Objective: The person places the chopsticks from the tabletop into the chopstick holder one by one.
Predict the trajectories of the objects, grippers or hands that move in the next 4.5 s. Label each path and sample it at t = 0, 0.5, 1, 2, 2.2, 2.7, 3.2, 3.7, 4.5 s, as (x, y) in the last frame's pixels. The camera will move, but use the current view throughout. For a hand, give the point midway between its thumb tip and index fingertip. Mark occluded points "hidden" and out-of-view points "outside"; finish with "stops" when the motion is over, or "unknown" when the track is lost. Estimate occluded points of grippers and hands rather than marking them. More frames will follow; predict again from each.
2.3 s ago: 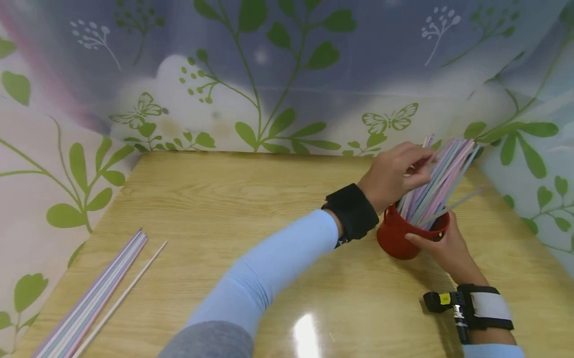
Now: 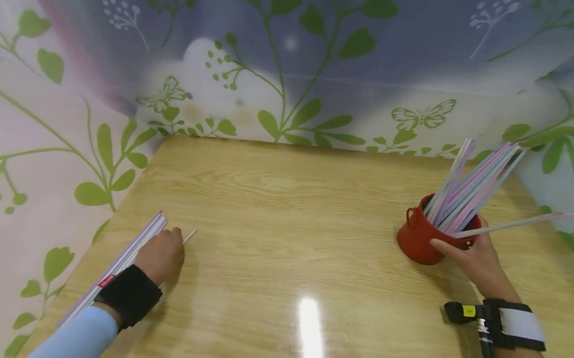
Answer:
white straw: (183, 242) (332, 103) (461, 181) hidden hidden hidden hidden hidden hidden
pink straw: (131, 281) (131, 281) (131, 281) hidden hidden hidden hidden (213, 190) (467, 189)
left hand: (182, 241) (323, 105) (453, 174) (178, 241) (181, 244) (183, 232) (187, 231) (229, 152) (466, 163)

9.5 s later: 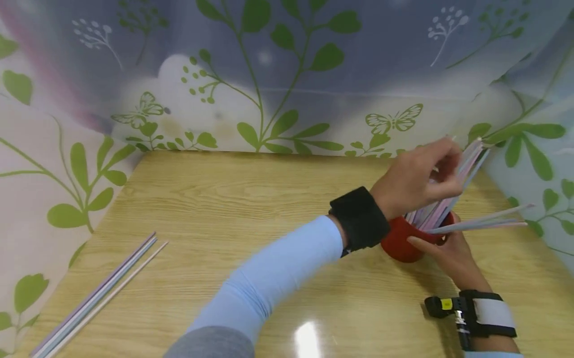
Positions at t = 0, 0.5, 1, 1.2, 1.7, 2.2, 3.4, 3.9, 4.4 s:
cream straw: (108, 299) (108, 299) (108, 299) (108, 299) (154, 249) (154, 247) (444, 182) hidden hidden
light blue straw: (100, 296) (100, 296) (100, 296) (100, 296) (100, 296) (100, 296) (100, 296) (100, 296) (123, 282)
left hand: (443, 173) (407, 197) (163, 256) (163, 265) (147, 255) (159, 260) (444, 171) (416, 195) unknown

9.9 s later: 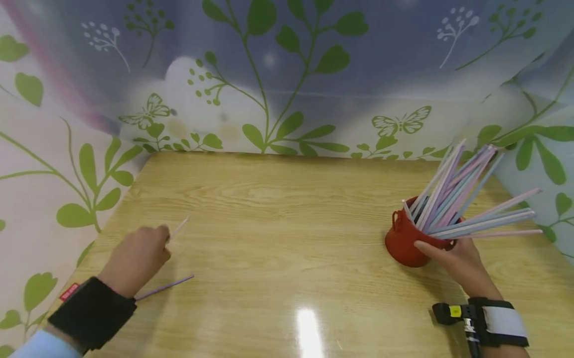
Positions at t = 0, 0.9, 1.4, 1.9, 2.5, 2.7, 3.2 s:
pale pink straw: (246, 244) (462, 185) hidden hidden hidden hidden hidden
purple straw: (143, 295) (143, 295) (143, 295) (143, 295) (162, 276) (165, 276) hidden

